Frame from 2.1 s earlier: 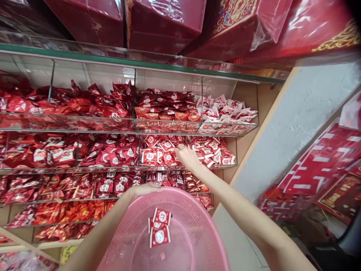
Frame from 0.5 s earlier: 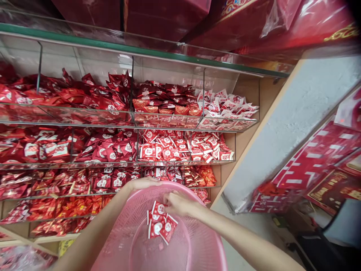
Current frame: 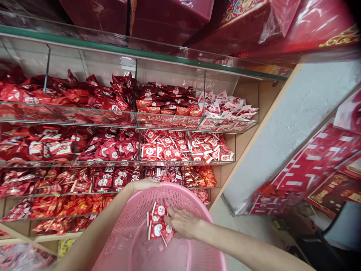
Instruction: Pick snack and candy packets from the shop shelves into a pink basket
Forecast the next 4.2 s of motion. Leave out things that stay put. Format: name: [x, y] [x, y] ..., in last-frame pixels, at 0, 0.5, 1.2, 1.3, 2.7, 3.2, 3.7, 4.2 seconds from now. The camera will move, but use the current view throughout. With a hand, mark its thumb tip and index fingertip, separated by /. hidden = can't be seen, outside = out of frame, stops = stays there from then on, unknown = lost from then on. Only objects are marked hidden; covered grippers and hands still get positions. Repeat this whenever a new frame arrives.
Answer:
pink plastic basket: [160, 232] [159, 236] [162, 232] [162, 232] [162, 226] stops
red and white candy packet: [168, 233] [162, 225] [157, 223] [157, 223] [158, 213] [159, 213] [161, 215] hidden
red and white candy packet: hidden hidden hidden hidden [170, 167] [161, 196] [161, 202] [162, 206]
right hand: [174, 234]/[168, 222] [168, 234]/[164, 215] [157, 193]/[158, 182] [160, 173]/[160, 167] [169, 178]/[171, 153] [163, 195]/[164, 194] [167, 200]/[169, 202] [166, 203]/[169, 206]

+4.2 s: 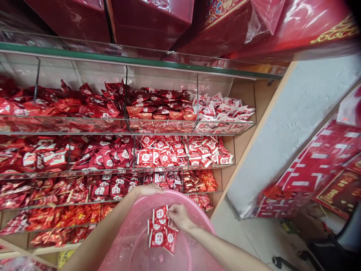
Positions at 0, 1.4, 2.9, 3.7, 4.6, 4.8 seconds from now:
pink plastic basket: [160, 236] [158, 244] hidden [159, 239] stops
red and white candy packet: hidden hidden [168, 150] [169, 214] [169, 221] [173, 219]
right hand: [165, 211]/[168, 215] [171, 241]/[174, 222] [162, 158]/[167, 145] [171, 212]/[158, 193] [170, 213]/[159, 201] [160, 191]/[154, 183]

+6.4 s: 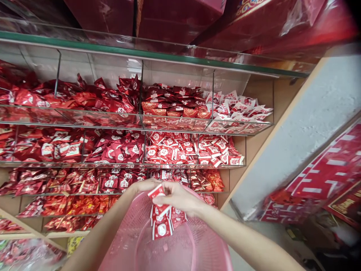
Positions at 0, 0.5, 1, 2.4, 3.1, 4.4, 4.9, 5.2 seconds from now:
red and white candy packet: [157, 212] [159, 209] [158, 208] [152, 212] [154, 213] [151, 217] stops
red and white candy packet: [157, 193] [170, 204] [168, 202] [166, 203] hidden [166, 207] stops
red and white candy packet: hidden hidden hidden [173, 147] [169, 216] [167, 229] stops
right hand: [153, 202]/[155, 196] [168, 201]/[173, 197] [171, 199]/[171, 197] [170, 145]/[171, 150] [166, 207]/[166, 210] [178, 165]/[179, 166] [187, 151]/[187, 152] [188, 144]/[188, 145]

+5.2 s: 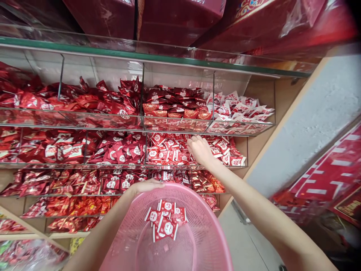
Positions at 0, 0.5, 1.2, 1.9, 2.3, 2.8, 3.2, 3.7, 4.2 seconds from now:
red and white candy packet: [189, 141] [176, 166] [160, 208] [162, 208] [161, 206] [160, 207] [161, 207] stops
red and white candy packet: hidden hidden hidden hidden [185, 157] [180, 161] [177, 168] [172, 192] [173, 194]
right hand: [189, 145]/[189, 146] [182, 163]/[181, 165] [168, 209]/[166, 210] [173, 191]/[174, 192] [187, 162]/[185, 160] [184, 159]/[182, 161] [184, 163]/[183, 167] [178, 185]/[178, 190] [178, 186]/[178, 190]

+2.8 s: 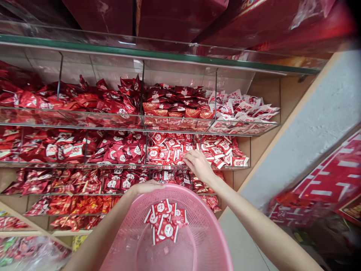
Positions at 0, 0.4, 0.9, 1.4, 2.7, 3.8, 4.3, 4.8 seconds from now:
red and white candy packet: [181, 161] [178, 168] [172, 193] [173, 194] [173, 205] [175, 211] [169, 218] [167, 221]
left hand: [166, 188]/[168, 192] [166, 189]/[168, 191] [166, 185]/[164, 192] [168, 192]/[166, 193] [171, 198]/[171, 198] [172, 193]/[169, 202] [171, 194]/[167, 201] [169, 196]/[166, 201]
right hand: [184, 160]/[183, 161] [184, 164]/[184, 167] [178, 186]/[178, 190] [179, 186]/[179, 191] [171, 207]/[172, 205] [175, 209]/[176, 204] [169, 221]/[171, 211] [168, 229]/[166, 217]

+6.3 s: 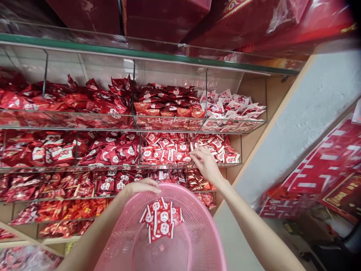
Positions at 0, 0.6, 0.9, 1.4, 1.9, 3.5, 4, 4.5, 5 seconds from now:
pink plastic basket: [160, 233] [161, 240] [160, 241] [158, 241] [159, 237] [156, 242] [158, 242] [160, 239] [162, 236]
red and white candy packet: [148, 217] [149, 220] [147, 222] [146, 223] [146, 222] [143, 224] [145, 223] stops
red and white candy packet: [164, 230] [165, 233] [164, 235] [163, 235] [163, 234] [160, 236] [162, 237] stops
red and white candy packet: [187, 157] [168, 198] [167, 210] [168, 208] [168, 208] [165, 208] [169, 211] stops
red and white candy packet: hidden hidden hidden hidden hidden [163, 180] [157, 207] stops
left hand: [161, 193]/[160, 195] [161, 192]/[162, 196] [161, 194]/[160, 200] [161, 192]/[160, 200] [159, 190]/[159, 200] [157, 186]/[159, 197] [160, 184]/[164, 195] unknown
right hand: [192, 156]/[188, 156] [175, 198]/[177, 194] [172, 206]/[173, 207] [172, 209]/[174, 208] [177, 201]/[176, 205] [172, 181]/[174, 185] [162, 204]/[167, 207] [165, 202]/[166, 207] [172, 193]/[171, 197]

